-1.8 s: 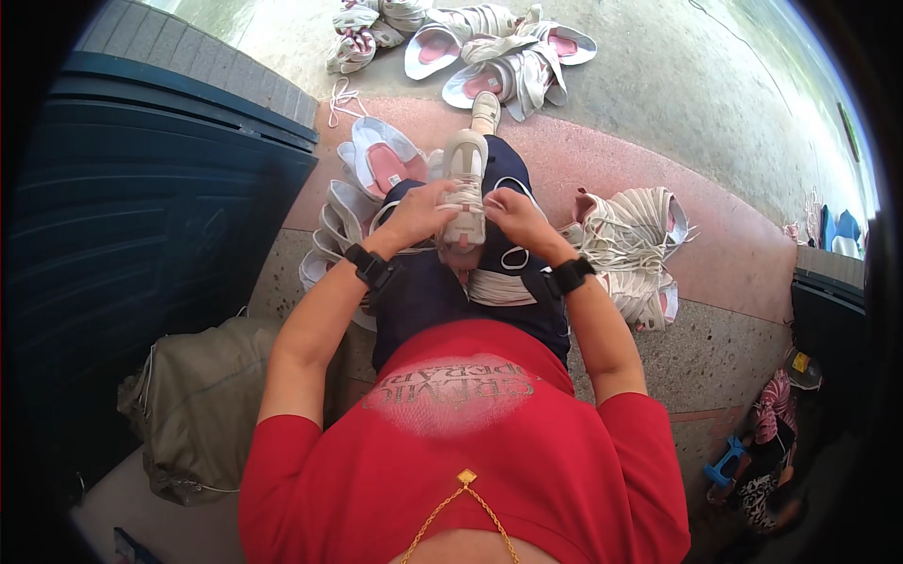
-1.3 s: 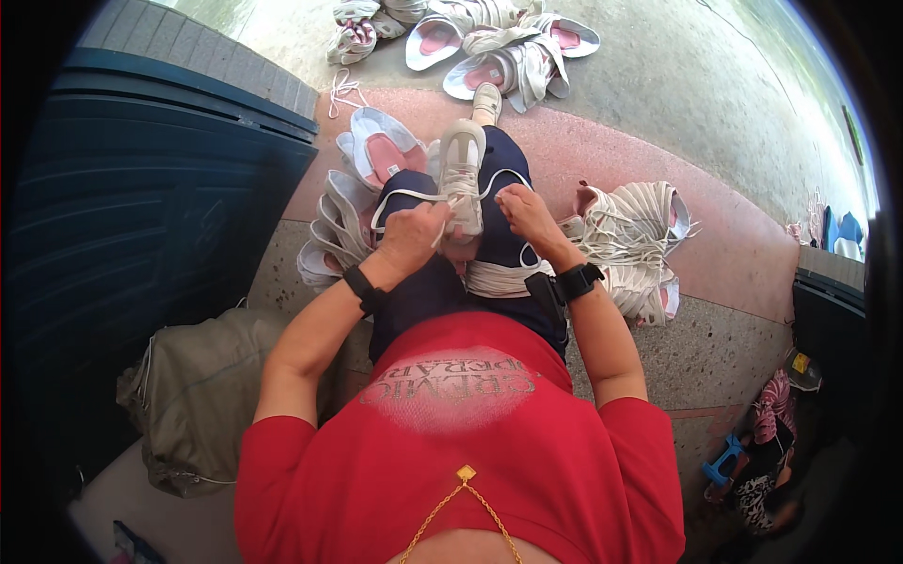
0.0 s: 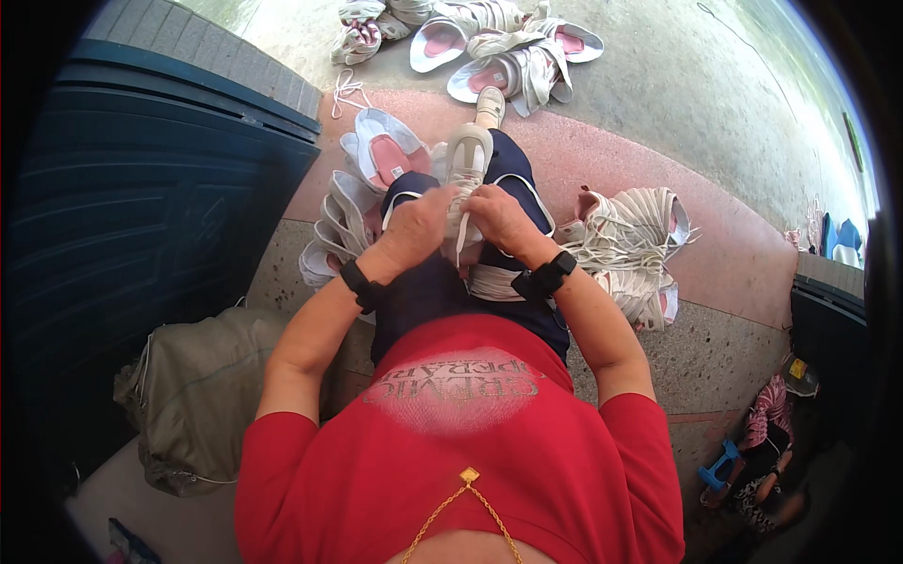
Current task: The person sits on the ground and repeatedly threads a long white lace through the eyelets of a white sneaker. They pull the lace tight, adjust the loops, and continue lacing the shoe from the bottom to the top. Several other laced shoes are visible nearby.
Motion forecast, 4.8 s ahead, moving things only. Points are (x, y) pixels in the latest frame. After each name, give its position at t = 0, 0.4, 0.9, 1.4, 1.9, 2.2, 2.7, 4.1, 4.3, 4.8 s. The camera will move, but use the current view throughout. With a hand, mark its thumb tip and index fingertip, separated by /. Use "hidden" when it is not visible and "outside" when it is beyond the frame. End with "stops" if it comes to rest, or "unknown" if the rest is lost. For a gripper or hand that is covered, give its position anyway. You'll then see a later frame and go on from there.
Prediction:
left hand: (447, 206)/(454, 191) (456, 198)/(456, 181) (444, 189)/(449, 169) (194, 268)/(184, 255) (293, 193)/(294, 188) (450, 196)/(445, 192) (454, 201)/(454, 197) (464, 205)/(450, 212) (454, 202)/(443, 209) (443, 195)/(435, 200)
right hand: (475, 214)/(465, 208) (478, 213)/(470, 206) (477, 211)/(471, 206) (656, 300)/(653, 301) (655, 229)/(658, 228) (480, 209)/(478, 200) (485, 206)/(487, 202) (475, 203)/(483, 211) (493, 209)/(506, 227) (473, 202)/(464, 190)

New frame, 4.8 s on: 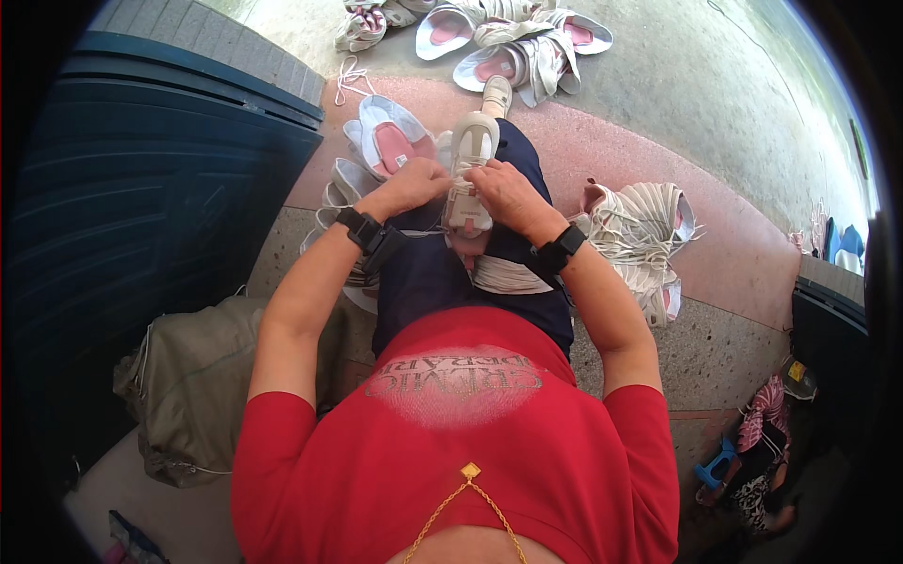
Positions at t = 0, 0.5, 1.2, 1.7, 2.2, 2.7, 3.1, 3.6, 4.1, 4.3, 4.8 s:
long white shoelace: (464, 180) (473, 180) (485, 182) (487, 184) (478, 170) (467, 180) (471, 184) (467, 186) (467, 184) (467, 177) (473, 182)
left hand: (449, 184)/(440, 189) (453, 184)/(449, 177) (477, 188)/(478, 178) (475, 192)/(478, 179) (467, 183)/(468, 179) (453, 176)/(450, 168) (457, 191)/(447, 190) (398, 197)/(397, 194) (429, 173)/(434, 163) (455, 182)/(462, 166) (456, 192)/(456, 181)
right hand: (479, 193)/(470, 180) (499, 195)/(494, 178) (498, 187)/(498, 174) (497, 189)/(500, 180) (483, 181)/(483, 173) (480, 181)/(481, 176) (483, 188)/(488, 181) (494, 184)/(494, 174) (491, 184)/(486, 175) (479, 187)/(467, 176) (496, 193)/(488, 178)

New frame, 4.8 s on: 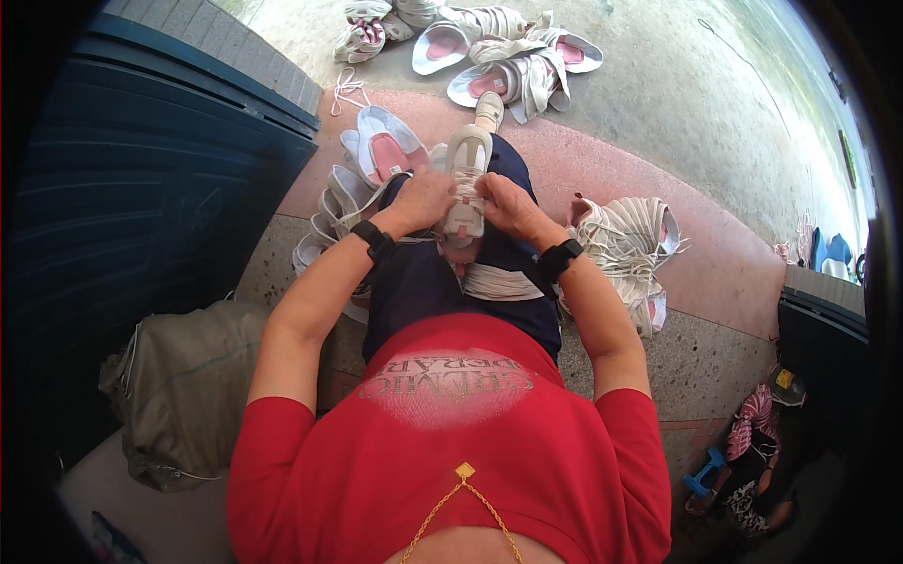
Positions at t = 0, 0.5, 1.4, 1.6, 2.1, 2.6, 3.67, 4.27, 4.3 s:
left hand: (449, 202)/(449, 191) (447, 200)/(443, 197) (341, 137)/(352, 137) (375, 192)/(372, 189) (430, 236)/(428, 233) (379, 149)/(387, 135) (455, 239)/(463, 226) (444, 213)/(449, 200) (438, 209)/(444, 196)
right hand: (488, 203)/(481, 189) (474, 196)/(475, 193) (584, 139)/(571, 121) (582, 187)/(575, 180) (505, 234)/(503, 223) (495, 210)/(495, 211) (489, 230)/(491, 213) (491, 220)/(486, 205) (491, 220)/(485, 205)

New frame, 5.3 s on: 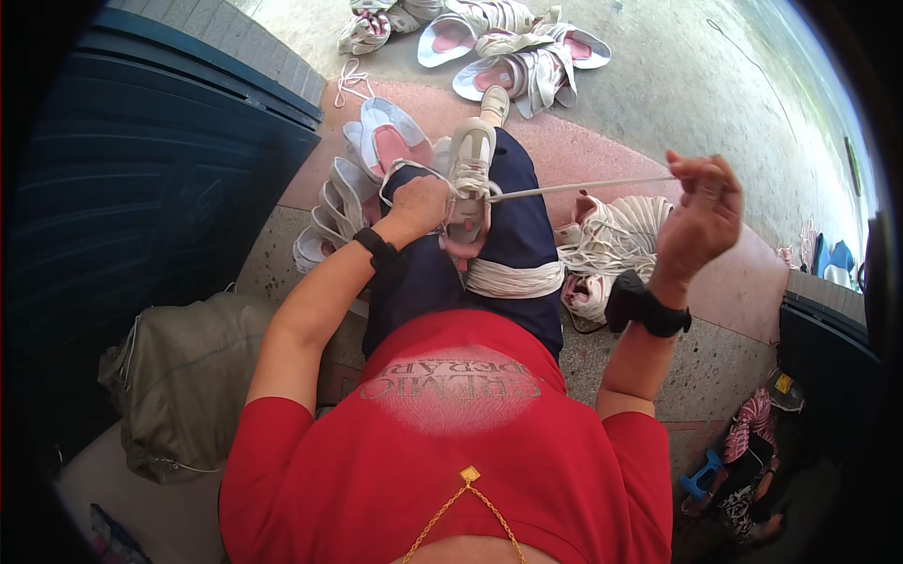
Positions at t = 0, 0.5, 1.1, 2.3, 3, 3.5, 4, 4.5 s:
left hand: (447, 194)/(439, 198) (450, 210)/(443, 203) (443, 188)/(444, 183) (448, 186)/(445, 184) (495, 205)/(500, 196) (289, 113)/(293, 108) (440, 205)/(443, 206) (433, 201)/(427, 205)
right hand: (710, 174)/(705, 159) (463, 220)/(459, 235) (454, 213)/(460, 216) (750, 142)/(743, 190) (736, 80)/(731, 120) (638, 148)/(631, 157) (497, 211)/(498, 210) (487, 209)/(490, 206)

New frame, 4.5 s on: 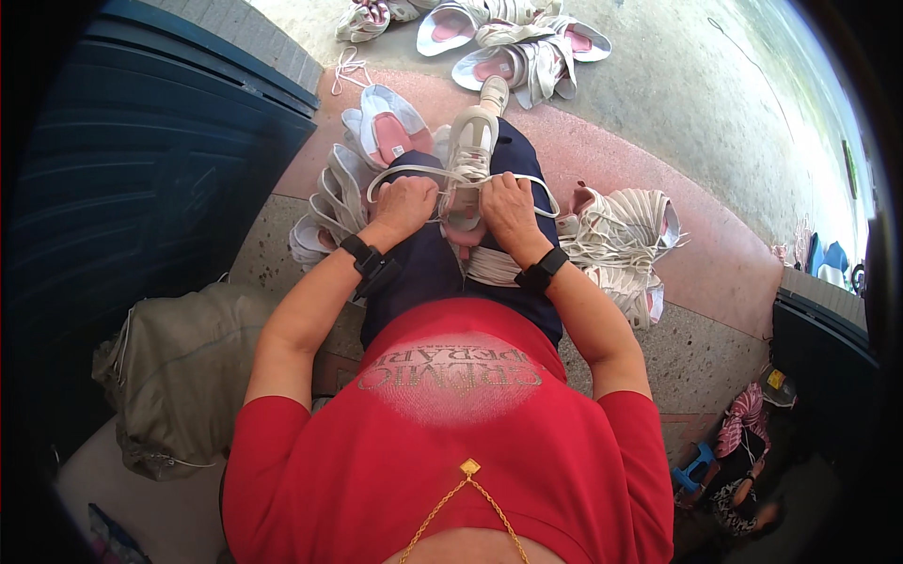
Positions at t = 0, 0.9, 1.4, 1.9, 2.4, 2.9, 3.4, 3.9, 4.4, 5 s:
long white shoelace: (467, 175) (470, 174) (490, 184) (477, 168) (497, 196) (468, 183) (464, 181) (466, 181) (477, 186) (483, 176)
left hand: (434, 189)/(427, 193) (457, 197)/(444, 189) (478, 190)/(474, 183) (497, 146)/(492, 130) (489, 162)/(495, 152) (441, 183)/(444, 174) (405, 183)/(408, 173) (424, 173)/(423, 167) (452, 162)/(448, 164) (493, 157)/(495, 168)
right hand: (488, 197)/(491, 195) (484, 203)/(495, 199) (492, 204)/(495, 196) (475, 213)/(475, 204) (693, 195)/(674, 176) (494, 218)/(494, 232) (459, 202)/(452, 210) (539, 167)/(550, 186) (667, 195)/(653, 211) (636, 98)/(622, 105)

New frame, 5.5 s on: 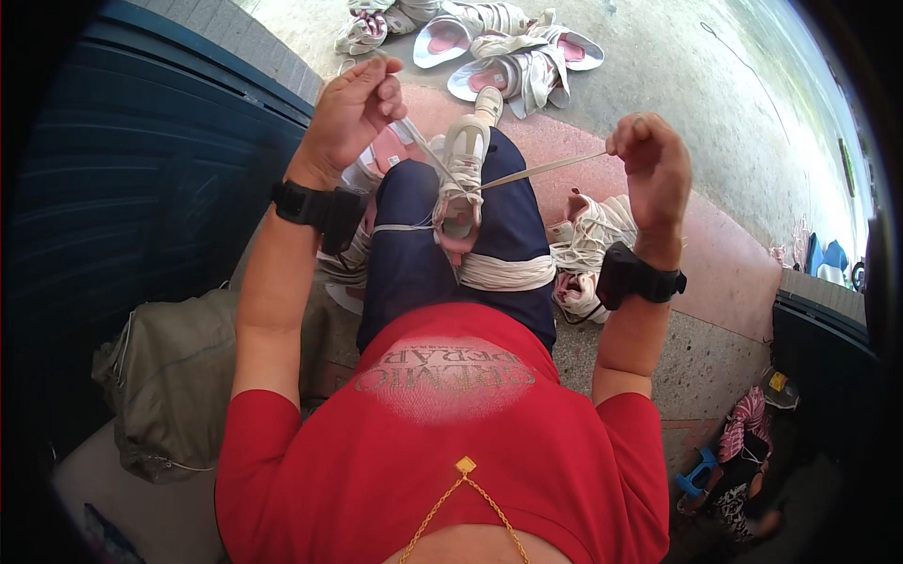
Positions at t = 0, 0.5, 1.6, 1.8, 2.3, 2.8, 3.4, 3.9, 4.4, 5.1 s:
white and beige sneaker upper with pink lining: (460, 186) (461, 184) (461, 183) (460, 182) (463, 183) (460, 185) (465, 185) (454, 165) (453, 233) (453, 233)
white and beige sneaker upper with pink lining: hidden hidden hidden hidden hidden hidden hidden (279, 200) (437, 142) (474, 174)
left hand: (382, 69)/(400, 74) (434, 207)/(433, 209) (449, 202)/(435, 206) (446, 206)/(434, 208) (434, 207)/(435, 200) (462, 169)/(460, 169) (347, 169)/(331, 153) (228, 182)/(224, 163) (353, 166)/(361, 155) (411, 215)/(413, 175)
right hand: (656, 123)/(637, 140) (497, 215)/(496, 214) (481, 209)/(485, 206) (478, 214)/(486, 207) (491, 211)/(490, 205) (478, 173)/(481, 173) (564, 212)/(565, 206) (404, 217)/(405, 202) (418, 168)/(420, 157) (510, 145)/(487, 143)

